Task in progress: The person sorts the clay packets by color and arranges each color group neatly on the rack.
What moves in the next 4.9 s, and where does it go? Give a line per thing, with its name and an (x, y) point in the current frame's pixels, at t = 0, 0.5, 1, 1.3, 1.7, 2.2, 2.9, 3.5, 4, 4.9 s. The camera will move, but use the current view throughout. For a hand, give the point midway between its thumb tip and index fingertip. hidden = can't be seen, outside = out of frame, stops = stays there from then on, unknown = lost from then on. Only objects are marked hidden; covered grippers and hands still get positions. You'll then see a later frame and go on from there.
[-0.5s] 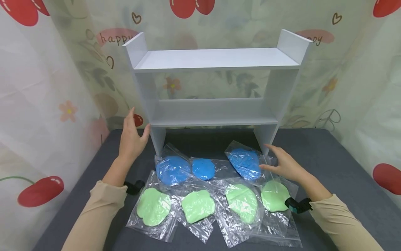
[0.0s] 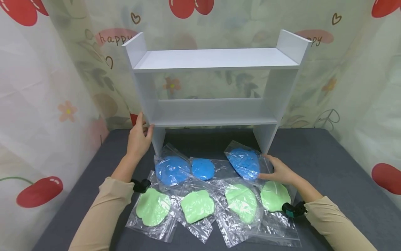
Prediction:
blue clay in clear bag: (244, 164) (244, 164) (243, 164) (242, 164) (240, 164) (236, 163) (231, 159) (228, 154) (224, 146) (217, 125)
right hand: (258, 163) (254, 166) (254, 166) (254, 166) (253, 164) (249, 160) (244, 156) (244, 150) (242, 141) (241, 121)

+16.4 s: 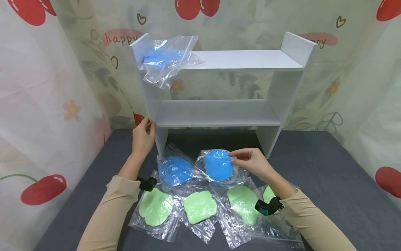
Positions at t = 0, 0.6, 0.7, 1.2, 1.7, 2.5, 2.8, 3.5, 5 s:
small blue clay in clear bag: (219, 165) (219, 161) (219, 160) (221, 152) (224, 138) (230, 120) (232, 111) (236, 87) (230, 51)
right hand: (229, 157) (230, 153) (231, 151) (234, 145) (239, 132) (248, 114) (250, 105) (257, 81) (244, 51)

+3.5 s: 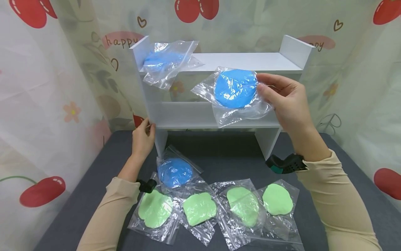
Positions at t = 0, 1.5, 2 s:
small blue clay in clear bag: (236, 89) (229, 53) (218, 52)
right hand: (256, 83) (243, 53) (229, 54)

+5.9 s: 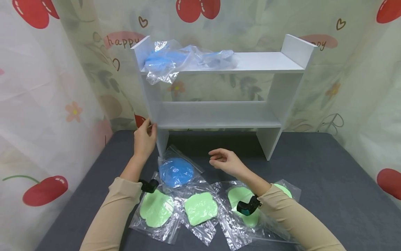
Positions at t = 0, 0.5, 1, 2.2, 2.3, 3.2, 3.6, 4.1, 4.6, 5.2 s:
round blue clay in clear bag: (177, 172) (177, 172) (177, 172) (176, 173) (176, 173) (175, 174) (177, 173) (180, 174) (183, 173) (188, 169)
right hand: (210, 157) (200, 163) (194, 164) (187, 168) (187, 168) (191, 167) (192, 165) (193, 164) (194, 162) (199, 157)

